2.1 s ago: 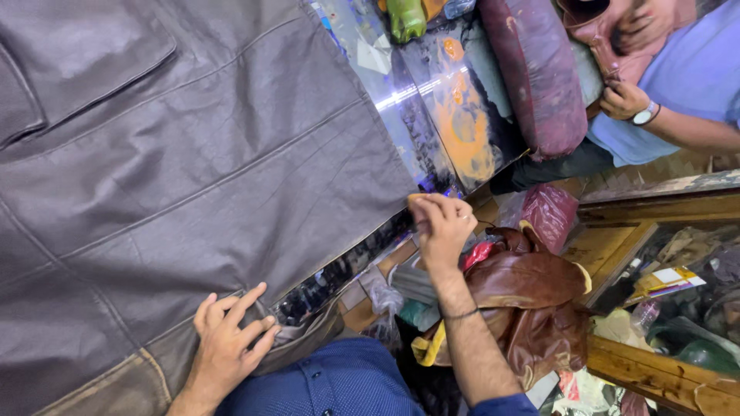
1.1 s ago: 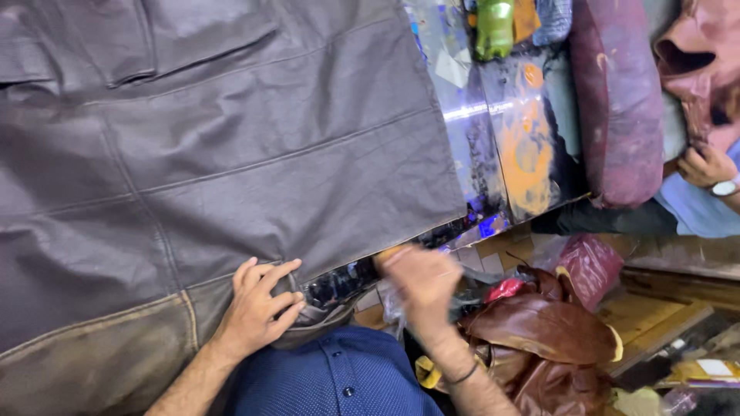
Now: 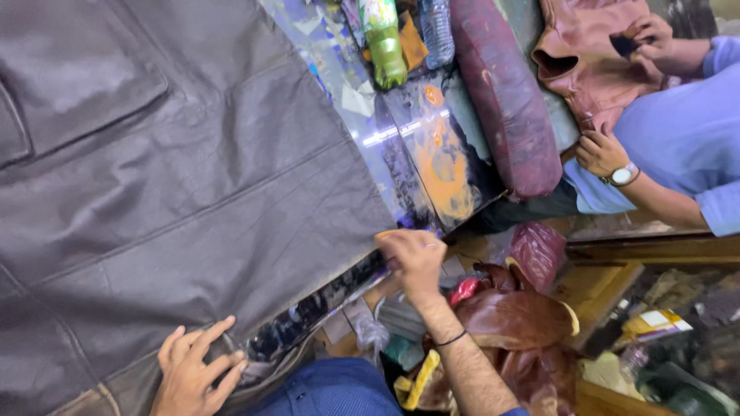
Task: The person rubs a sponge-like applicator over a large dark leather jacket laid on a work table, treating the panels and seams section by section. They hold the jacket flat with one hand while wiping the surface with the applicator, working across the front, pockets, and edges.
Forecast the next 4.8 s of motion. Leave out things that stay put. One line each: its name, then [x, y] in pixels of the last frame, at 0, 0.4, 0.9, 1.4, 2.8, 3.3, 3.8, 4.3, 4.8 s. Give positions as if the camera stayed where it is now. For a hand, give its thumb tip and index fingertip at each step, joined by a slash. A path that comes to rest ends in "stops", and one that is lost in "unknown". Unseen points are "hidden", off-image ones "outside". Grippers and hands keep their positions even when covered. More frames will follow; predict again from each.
yellow sponge applicator: [386, 243] [405, 212] [388, 177] [370, 148] [378, 232] [384, 195] [340, 138] [397, 242] [464, 137]
left hand: [239, 368]/[238, 357] [235, 368]/[232, 343] [243, 364]/[233, 332] [298, 227]/[300, 207] [309, 142]/[313, 117] [305, 140]/[312, 118] [306, 140]/[315, 118] [317, 140]/[324, 119] [315, 214]/[321, 189]
right hand: [405, 248]/[395, 232] [398, 219]/[403, 210] [383, 188]/[380, 172] [370, 151]/[373, 134] [388, 239]/[373, 226] [388, 210]/[381, 188] [345, 142]/[335, 126] [402, 241]/[395, 222] [459, 141]/[462, 128]

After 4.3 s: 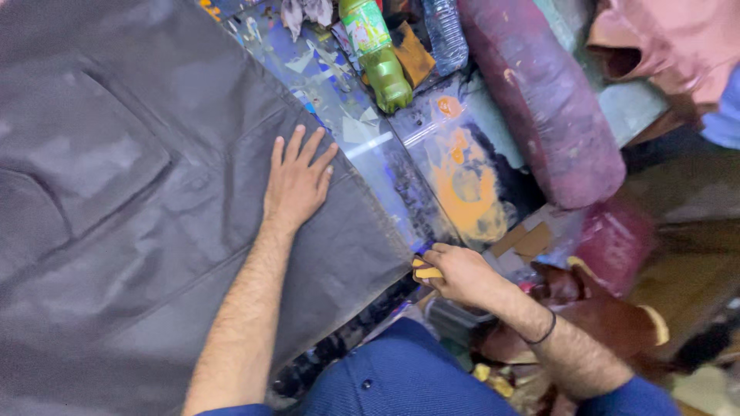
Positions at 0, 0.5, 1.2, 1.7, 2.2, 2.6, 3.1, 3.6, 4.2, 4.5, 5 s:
yellow sponge applicator: [424, 269] [493, 145] [506, 178] [520, 175] [439, 179] [384, 180] [420, 254] [451, 227] [418, 184] [376, 177] [363, 175]
left hand: [331, 171]/[336, 148] [331, 253]/[334, 227] [256, 328]/[239, 299] [256, 322]/[239, 293] [363, 257]/[355, 226] [370, 232]/[358, 198] [370, 232]/[356, 199] [327, 275]/[314, 235] [315, 291]/[301, 248] stops
right hand: [430, 268]/[420, 247] [488, 150]/[490, 136] [510, 185]/[498, 175] [506, 180]/[512, 167] [429, 184]/[429, 169] [384, 189]/[389, 177] [418, 259]/[412, 236] [446, 238]/[433, 222] [422, 194]/[409, 180] [398, 181]/[385, 164] [374, 181]/[359, 170]

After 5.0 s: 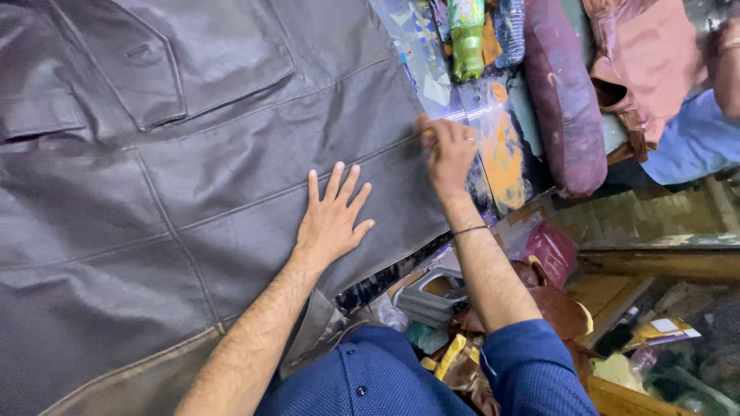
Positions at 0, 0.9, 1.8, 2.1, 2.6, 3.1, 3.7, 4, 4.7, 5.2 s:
yellow sponge applicator: [427, 132] [322, 194] [188, 245] [167, 260] [263, 208] [398, 164] [356, 299] [408, 266] [458, 233] [522, 126]
left hand: [371, 224]/[368, 185] [205, 257]/[194, 212] [141, 268]/[132, 202] [136, 266]/[125, 203] [125, 270]/[118, 211] [111, 273]/[107, 216] [320, 318]/[315, 265] [300, 330]/[306, 277] [271, 305]/[270, 273] [229, 280]/[213, 250]
right hand: [434, 139]/[426, 126] [333, 205]/[319, 191] [208, 255]/[187, 241] [191, 270]/[168, 256] [277, 217]/[269, 214] [419, 170]/[407, 160] [353, 321]/[344, 308] [402, 272]/[401, 266] [464, 240]/[458, 229] [511, 128]/[520, 116]

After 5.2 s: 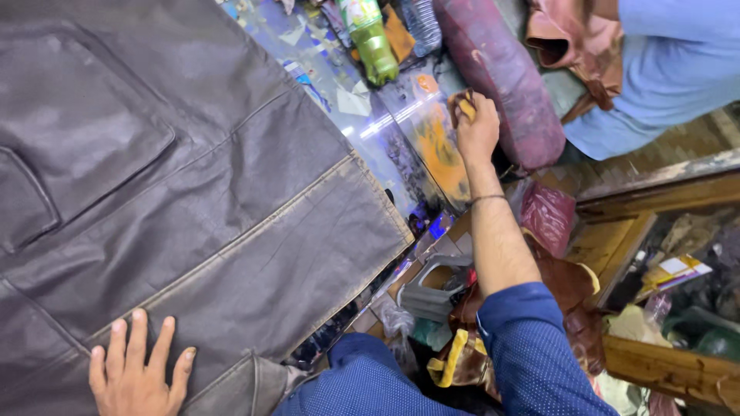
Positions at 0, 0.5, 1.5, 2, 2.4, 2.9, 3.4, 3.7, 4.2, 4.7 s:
yellow sponge applicator: [464, 107] [448, 122] [436, 200] [309, 267] [341, 183] [343, 282] [351, 206] [346, 188] [355, 279] [341, 226]
left hand: [188, 350]/[164, 323] [196, 351]/[173, 323] [201, 341]/[175, 312] [201, 345]/[177, 315] [204, 349]/[180, 319] [205, 351]/[180, 318] [206, 351]/[181, 319] [205, 353]/[180, 320] [206, 354]/[180, 322] [211, 352]/[186, 319]
right hand: [453, 112]/[459, 98] [461, 126]/[457, 113] [432, 211]/[428, 201] [331, 261]/[315, 245] [332, 191]/[326, 196] [354, 277]/[350, 263] [341, 222]/[333, 223] [347, 205]/[338, 205] [381, 275]/[376, 263] [331, 242]/[329, 236]

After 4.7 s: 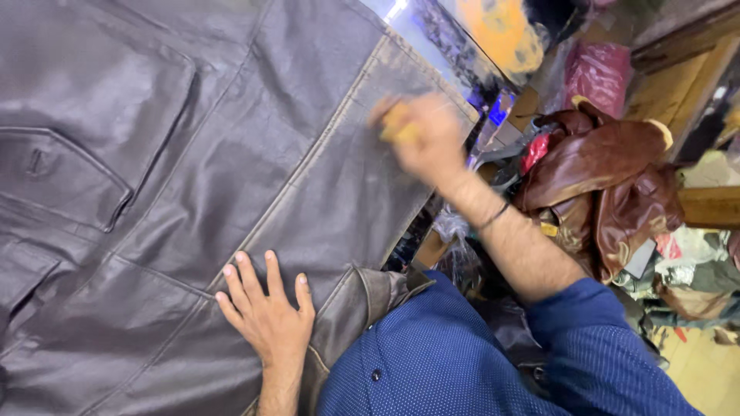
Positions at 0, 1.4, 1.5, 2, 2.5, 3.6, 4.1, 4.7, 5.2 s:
yellow sponge applicator: [394, 122] [366, 96] [325, 160] [323, 192] [439, 117] outside outside outside outside
left hand: [302, 278]/[270, 254] [299, 276]/[266, 253] [298, 276]/[265, 253] [294, 275]/[260, 252] [288, 278]/[254, 259] [297, 275]/[262, 258] [296, 273]/[264, 256] [294, 273]/[261, 255] [292, 268]/[259, 247]
right hand: [387, 144]/[384, 137] [346, 128]/[337, 128] [329, 174]/[325, 176] [341, 180]/[337, 183] [443, 137]/[434, 140] outside outside [505, 2]/outside outside

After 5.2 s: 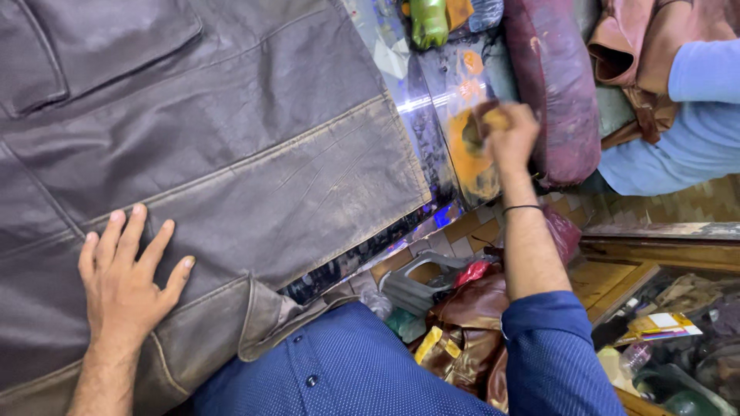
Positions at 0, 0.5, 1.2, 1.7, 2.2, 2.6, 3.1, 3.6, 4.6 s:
yellow sponge applicator: [490, 120] [481, 138] [469, 149] [338, 256] [236, 244] [309, 200] [327, 179] [213, 276] [225, 233]
left hand: [190, 261]/[169, 225] [197, 257]/[175, 218] [167, 248]/[138, 206] [174, 148]/[139, 105] [163, 123]/[151, 120] [163, 123]/[151, 117] [165, 123]/[154, 115] [93, 156]/[74, 146] [111, 250]/[105, 223]
right hand: [499, 119]/[503, 107] [479, 139]/[486, 131] [472, 151]/[476, 136] [333, 255]/[340, 243] [231, 247]/[233, 238] [285, 211]/[295, 203] [298, 191]/[307, 183] [224, 272]/[232, 258] [202, 246]/[205, 230]

